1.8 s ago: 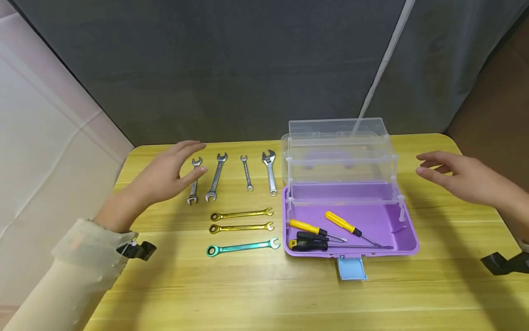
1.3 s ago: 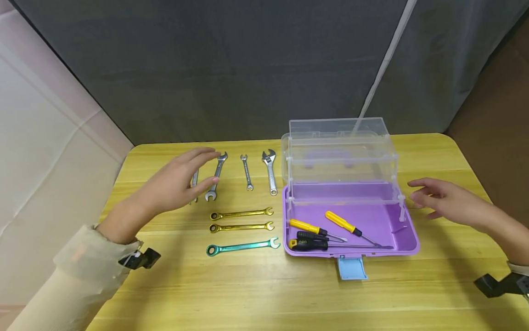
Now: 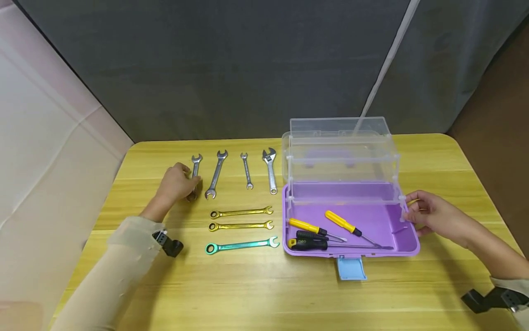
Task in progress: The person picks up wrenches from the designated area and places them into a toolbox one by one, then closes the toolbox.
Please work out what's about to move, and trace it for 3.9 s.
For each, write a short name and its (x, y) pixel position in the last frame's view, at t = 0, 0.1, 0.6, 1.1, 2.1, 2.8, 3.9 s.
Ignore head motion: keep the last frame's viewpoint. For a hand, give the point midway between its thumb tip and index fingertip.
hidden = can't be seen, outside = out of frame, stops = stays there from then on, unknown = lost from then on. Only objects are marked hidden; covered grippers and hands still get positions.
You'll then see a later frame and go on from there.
medium silver open-end wrench: (194, 177) (194, 177) (194, 177) (191, 173) (182, 166) (181, 157) (204, 129)
left hand: (185, 176) (186, 181) (184, 187) (177, 183) (172, 168) (170, 160) (190, 133)

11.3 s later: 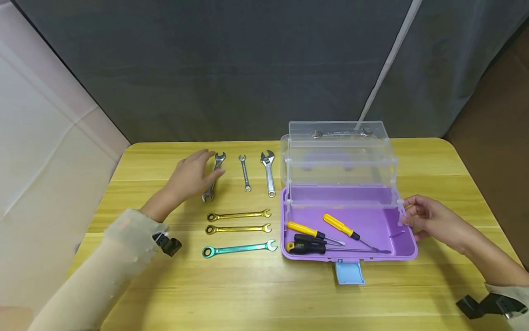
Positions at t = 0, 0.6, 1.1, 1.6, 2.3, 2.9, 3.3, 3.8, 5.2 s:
large silver open-end wrench: (214, 177) (214, 176) (212, 175) (210, 175) (206, 167) (205, 168) (204, 167) (204, 159) (252, 125)
left hand: (208, 161) (204, 185) (196, 188) (194, 190) (191, 175) (185, 172) (183, 172) (182, 164) (228, 128)

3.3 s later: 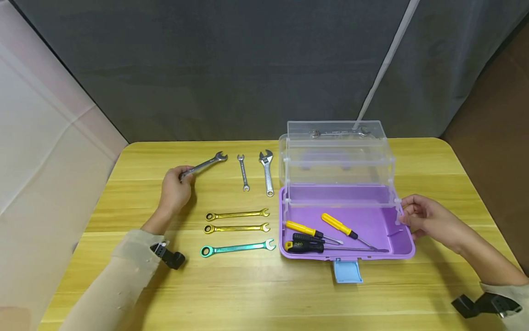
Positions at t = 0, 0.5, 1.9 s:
large silver open-end wrench: (203, 166) (203, 159) (251, 124)
left hand: (181, 172) (180, 163) (227, 127)

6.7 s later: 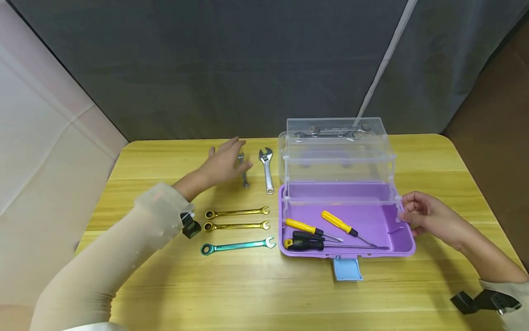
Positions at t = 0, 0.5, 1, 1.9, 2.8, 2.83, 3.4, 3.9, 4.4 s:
small silver open-end wrench: (243, 171) (243, 171) (237, 168) (235, 166) (233, 165) (233, 165) (231, 162) (231, 161) (230, 154)
left hand: (237, 152) (232, 168) (223, 177) (219, 174) (216, 173) (216, 173) (219, 166) (216, 163) (214, 155)

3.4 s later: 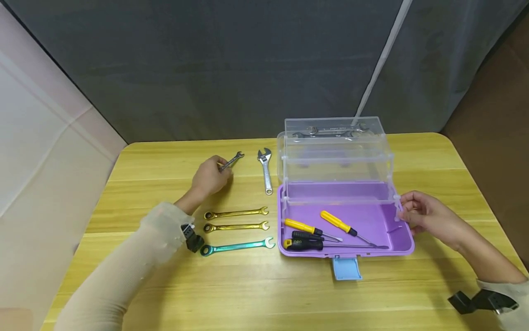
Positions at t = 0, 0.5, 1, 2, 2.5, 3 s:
small silver open-end wrench: (230, 163) (229, 162) (228, 154) (234, 145) (243, 142) (262, 133)
left hand: (218, 167) (215, 164) (213, 156) (217, 148) (226, 144) (245, 134)

